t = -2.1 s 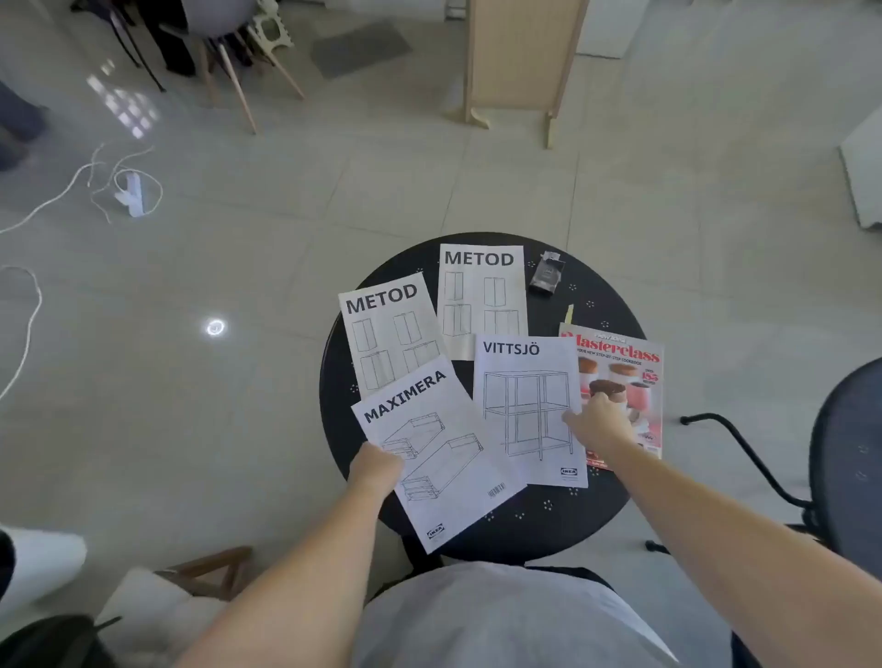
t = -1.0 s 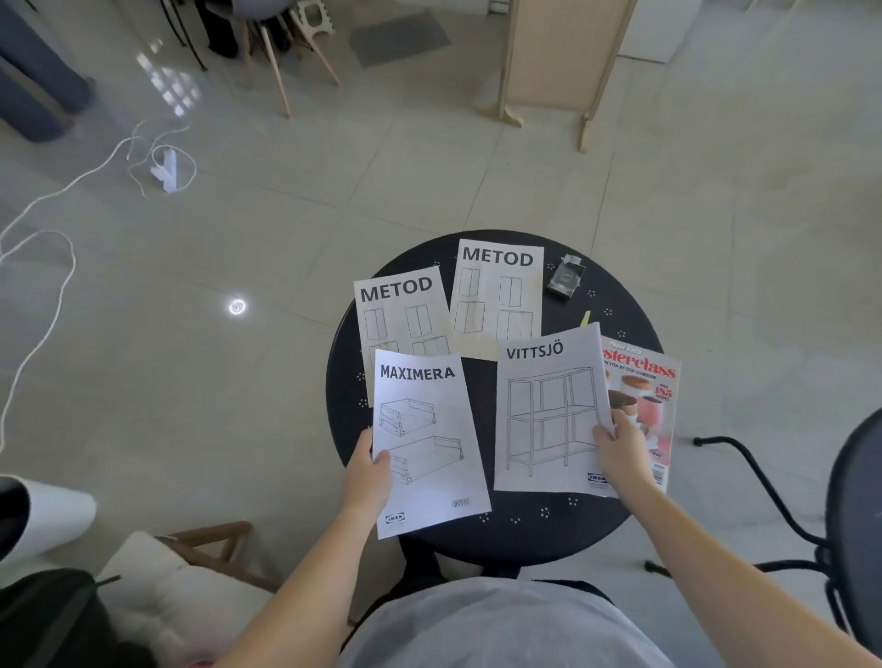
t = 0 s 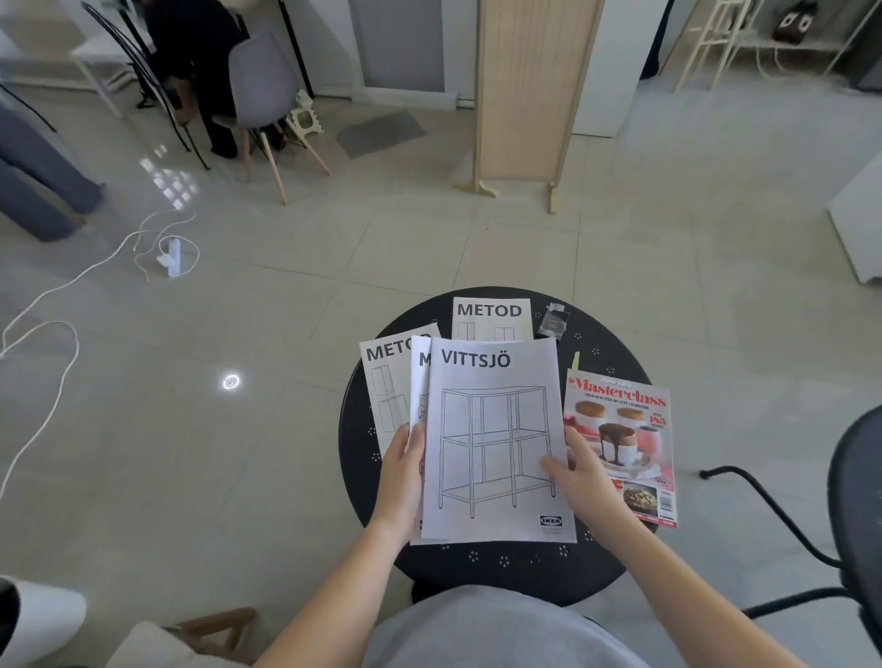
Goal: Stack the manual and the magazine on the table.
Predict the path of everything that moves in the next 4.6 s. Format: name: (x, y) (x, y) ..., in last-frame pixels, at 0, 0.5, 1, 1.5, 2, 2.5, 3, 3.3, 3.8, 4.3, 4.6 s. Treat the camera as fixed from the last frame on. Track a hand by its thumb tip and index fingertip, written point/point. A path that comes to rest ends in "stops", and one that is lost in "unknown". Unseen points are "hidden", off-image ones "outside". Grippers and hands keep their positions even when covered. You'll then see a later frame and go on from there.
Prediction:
VITTSJÖ manual: (496, 439) (503, 441) (495, 445) (447, 436) (365, 442) (337, 436) (338, 437) (349, 449) (385, 449) (414, 419) (428, 423)
METOD manual: (389, 386) (389, 386) (389, 386) (389, 386) (389, 386) (351, 324) (335, 307) (362, 308) (437, 409) (581, 538) (634, 570)
left hand: (424, 422)/(437, 423) (442, 436)/(445, 415) (444, 438)/(434, 418) (399, 443)/(404, 422) (319, 452)/(325, 431) (293, 443)/(297, 430) (293, 444)/(299, 430) (303, 457)/(308, 438) (372, 456)/(377, 435) (439, 456)/(445, 450) (452, 460)/(462, 458)
right hand: (544, 456)/(541, 433) (553, 435)/(548, 429) (540, 433)/(542, 432) (531, 428)/(525, 424) (449, 386)/(462, 375) (435, 395)/(458, 384) (455, 375)/(446, 373) (493, 369)/(486, 365) (531, 423)/(522, 421) (546, 441)/(551, 432) (554, 450)/(548, 450)

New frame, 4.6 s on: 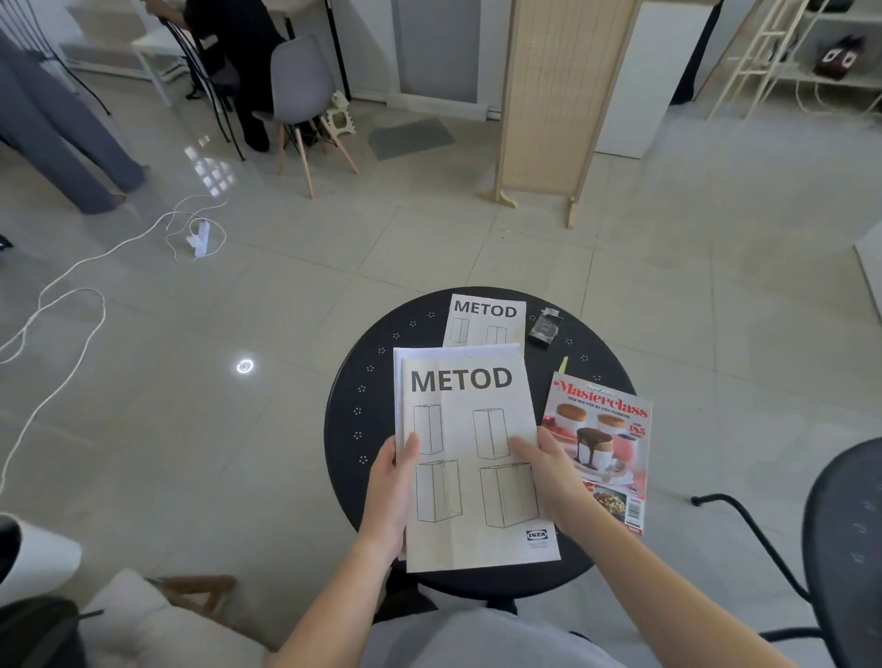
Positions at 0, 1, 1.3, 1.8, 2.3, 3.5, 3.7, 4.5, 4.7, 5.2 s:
METOD manual: (473, 460) (377, 335) (368, 318) (363, 313) (362, 318) (387, 317) (410, 320) hidden hidden hidden
METOD manual: (487, 322) (487, 322) (487, 322) (472, 332) (467, 323) (469, 404) (483, 415) (486, 415) (486, 408) (496, 406)
left hand: (416, 435)/(428, 436) (360, 376)/(369, 370) (354, 370)/(363, 367) (346, 368)/(355, 366) (340, 371)/(352, 367) (408, 384)/(425, 392) (427, 390)/(444, 391) (444, 408)/(452, 394) (445, 404)/(454, 392) (452, 405)/(461, 392)
right hand: (516, 437)/(512, 438) (498, 379)/(507, 377) (504, 367)/(529, 367) (495, 376)/(521, 373) (510, 361)/(508, 355) (525, 398)/(528, 393) (531, 412)/(526, 407) (609, 461)/(626, 456) (621, 460)/(653, 469) (613, 459)/(642, 478)

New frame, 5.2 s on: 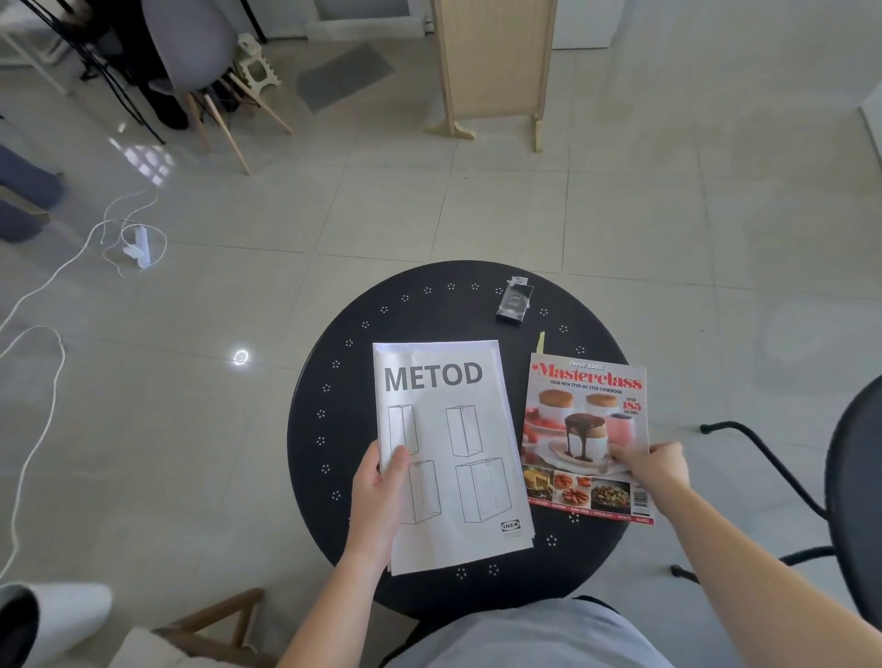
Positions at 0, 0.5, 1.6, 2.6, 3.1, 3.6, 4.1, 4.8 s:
METOD manual: (449, 453) (437, 458) (349, 394) hidden hidden hidden hidden hidden
Masterclass cooking magazine: (586, 437) (592, 436) (459, 457) (445, 442) (448, 458) (452, 459) (455, 460) (411, 445)
left hand: (404, 449)/(411, 432) (384, 453)/(396, 435) (361, 444)/(377, 433) (392, 454)/(397, 440) (397, 467)/(400, 441) (397, 469)/(401, 447) (390, 469)/(393, 449) (359, 464)/(353, 468)
right hand: (606, 449)/(641, 463) (623, 446)/(626, 429) (501, 464)/(493, 440) (461, 451)/(461, 433) (459, 475)/(457, 453) (466, 480)/(459, 457) (475, 482)/(469, 462) (430, 471)/(431, 455)

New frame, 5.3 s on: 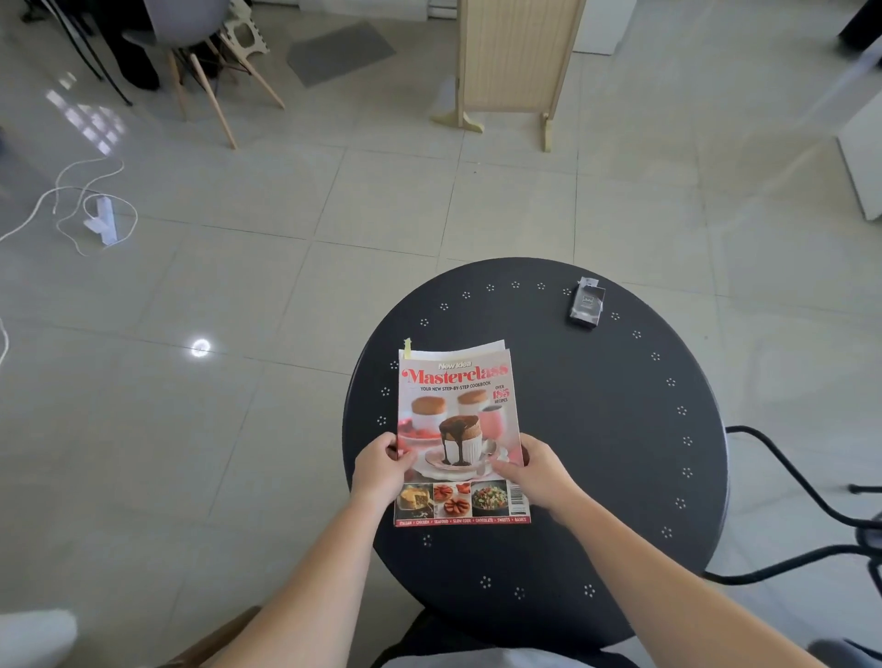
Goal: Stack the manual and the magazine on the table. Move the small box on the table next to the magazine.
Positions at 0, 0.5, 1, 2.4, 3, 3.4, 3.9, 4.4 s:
small black box: (587, 303) (587, 303) (587, 303) (587, 303) (584, 296) (585, 297) (590, 316) (585, 391)
left hand: (413, 452)/(408, 456) (412, 443)/(402, 444) (409, 445)/(399, 435) (499, 406)/(479, 373) stops
right hand: (493, 462)/(493, 447) (501, 454)/(507, 457) (507, 459)/(521, 463) (592, 350)/(608, 338) (568, 292)/(604, 295) (576, 304)/(605, 298) (578, 319)/(608, 313) (572, 394)/(602, 383)

